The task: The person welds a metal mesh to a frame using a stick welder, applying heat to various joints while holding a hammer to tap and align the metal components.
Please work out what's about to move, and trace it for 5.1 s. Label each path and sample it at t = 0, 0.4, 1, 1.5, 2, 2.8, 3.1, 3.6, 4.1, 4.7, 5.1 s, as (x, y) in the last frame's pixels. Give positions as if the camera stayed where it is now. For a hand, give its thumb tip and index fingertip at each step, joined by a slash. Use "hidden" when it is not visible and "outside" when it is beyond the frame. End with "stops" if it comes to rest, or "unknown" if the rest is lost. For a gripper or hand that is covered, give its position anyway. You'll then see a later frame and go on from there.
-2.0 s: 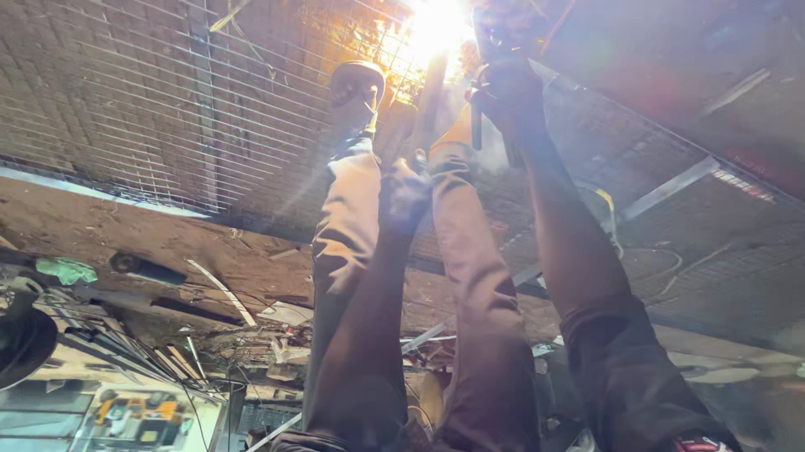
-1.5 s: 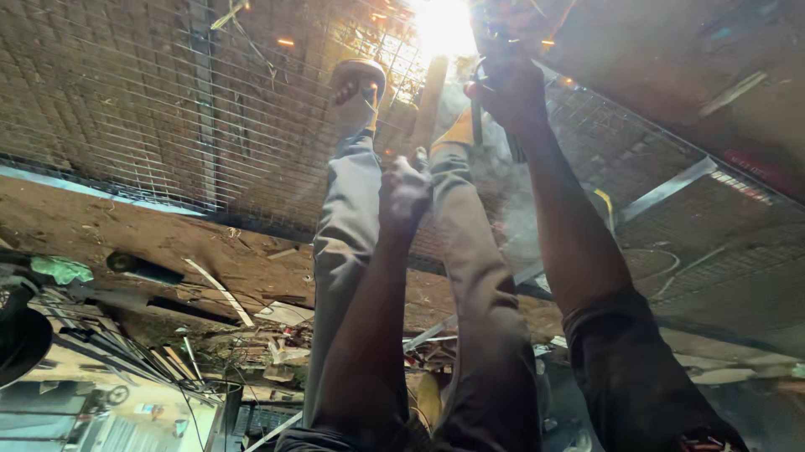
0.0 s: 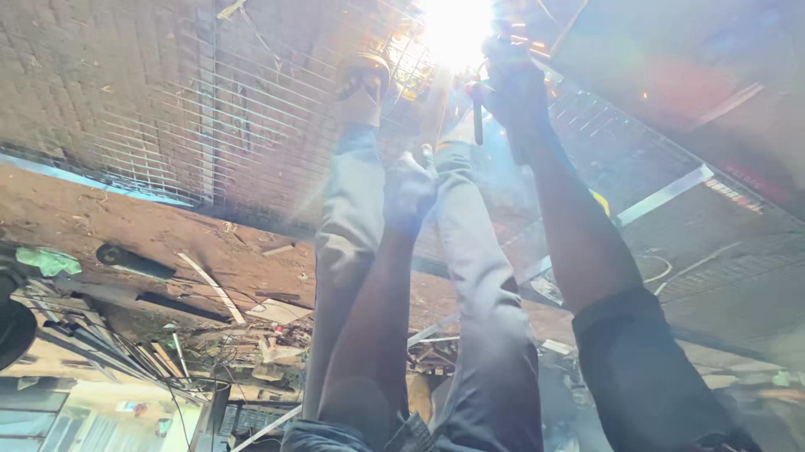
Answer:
wooden-handled hammer: (435, 98) (434, 96) (437, 93) (429, 106) (423, 106) (416, 101) stops
welding electrode holder: (499, 55) (505, 71) (532, 80) (531, 101) (525, 105) (518, 104) (501, 94) (489, 77) (492, 60) stops
left hand: (427, 152)/(414, 166) (419, 149)/(410, 166) (426, 150)/(417, 167) (409, 168)/(403, 183) (407, 164)/(398, 182) (399, 159)/(394, 181) (414, 152)/(400, 170) (411, 157)/(399, 178) (404, 158)/(387, 170) stops
right hand: (469, 88)/(488, 40) (479, 107)/(508, 80) (496, 116)/(536, 82) (498, 135)/(547, 91) (492, 138)/(529, 107) (486, 137)/(519, 107) (477, 129)/(506, 96) (466, 103)/(492, 86) (462, 93)/(477, 75) (468, 92)/(481, 80) (467, 91)/(488, 76)

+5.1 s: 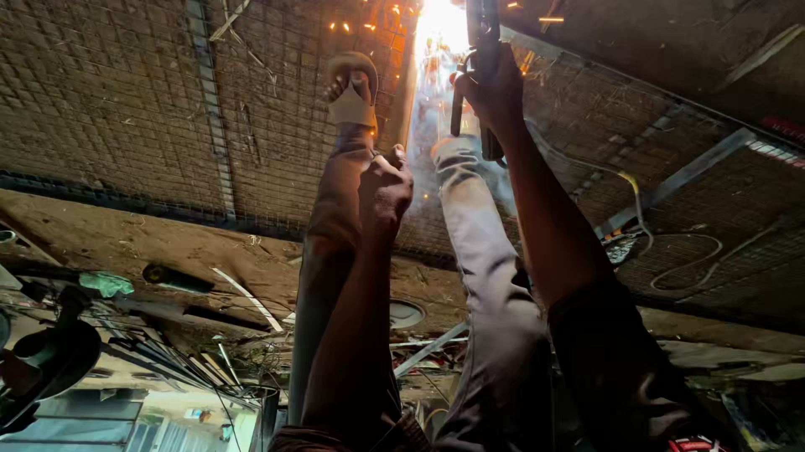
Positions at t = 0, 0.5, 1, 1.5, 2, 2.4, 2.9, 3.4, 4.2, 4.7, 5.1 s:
welding electrode holder: (483, 43) (478, 39) (473, 57) (500, 62) (499, 63) (495, 61) (498, 59) (502, 57) (504, 69) (495, 76) (475, 43)
right hand: (458, 77)/(477, 58) (452, 74)/(474, 50) (450, 91)/(471, 64) (469, 97)/(501, 69) (470, 102)/(501, 76) (463, 99)/(495, 73) (470, 99)/(500, 74) (474, 99)/(504, 65) (474, 107)/(507, 81) (469, 110)/(499, 83) (449, 82)/(477, 57)

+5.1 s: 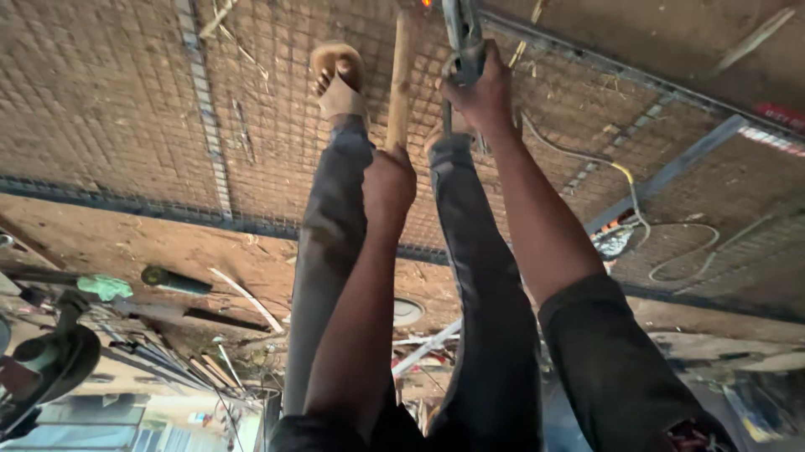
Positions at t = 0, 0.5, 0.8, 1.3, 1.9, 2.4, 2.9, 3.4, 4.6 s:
welding electrode holder: (465, 43) (466, 44) (466, 40) (459, 28) (454, 28) (458, 32) (450, 31) (454, 59) (489, 148)
right hand: (441, 82)/(467, 57) (496, 46)/(470, 31) (486, 48)/(467, 22) (437, 70)/(450, 39) (432, 75)/(448, 53) (439, 76)/(452, 38) (431, 71)/(450, 40) (436, 93)/(461, 64) (451, 172)/(490, 148)

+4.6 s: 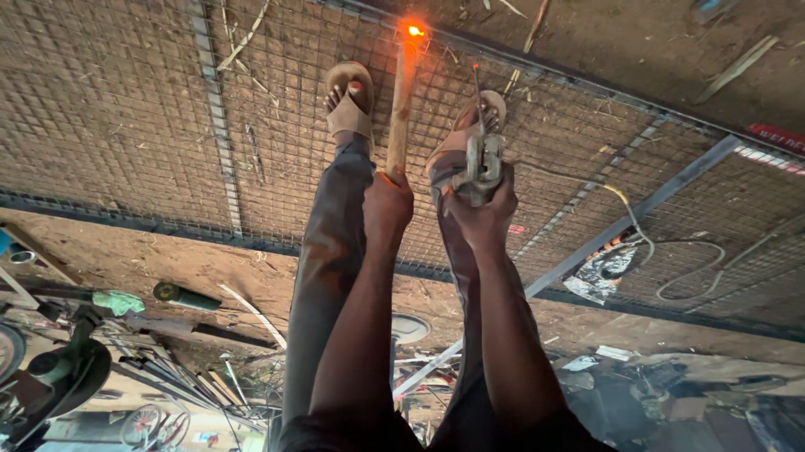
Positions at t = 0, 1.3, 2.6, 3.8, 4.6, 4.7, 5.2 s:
wooden-handled hammer: (402, 105) (403, 105) (439, 103) (440, 101) (434, 112) (431, 116) (433, 109)
welding electrode holder: (483, 163) (479, 162) (506, 167) (498, 81) (494, 73) (497, 76) (489, 76)
left hand: (400, 166)/(391, 184) (396, 171)/(385, 187) (420, 173)/(406, 157) (430, 162)/(412, 156) (425, 166)/(401, 156) stops
right hand: (447, 186)/(484, 164) (442, 183)/(479, 161) (465, 181)/(512, 160) (478, 111)/(504, 91) (467, 104)/(477, 86) (468, 103)/(483, 79) (466, 108)/(484, 64)

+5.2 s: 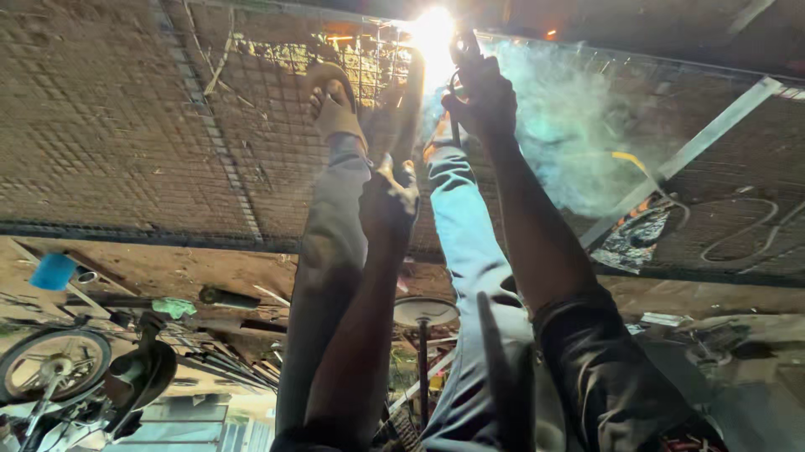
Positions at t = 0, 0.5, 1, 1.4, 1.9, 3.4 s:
wooden-handled hammer: (411, 103) (411, 101) (413, 99) (413, 100) (411, 96) (357, 127)
welding electrode holder: (468, 58) (472, 53) (470, 55) (472, 59) (479, 73) (457, 104)
left hand: (410, 165)/(385, 159) (409, 163)/(388, 158) (410, 165)/(393, 159) (411, 162)/(393, 159) (409, 158)/(395, 157) (358, 188)/(349, 181)
right hand: (449, 94)/(460, 46) (454, 96)/(462, 51) (452, 95)/(473, 63) (452, 93)/(480, 65) (459, 106)/(488, 79) (444, 137)/(468, 97)

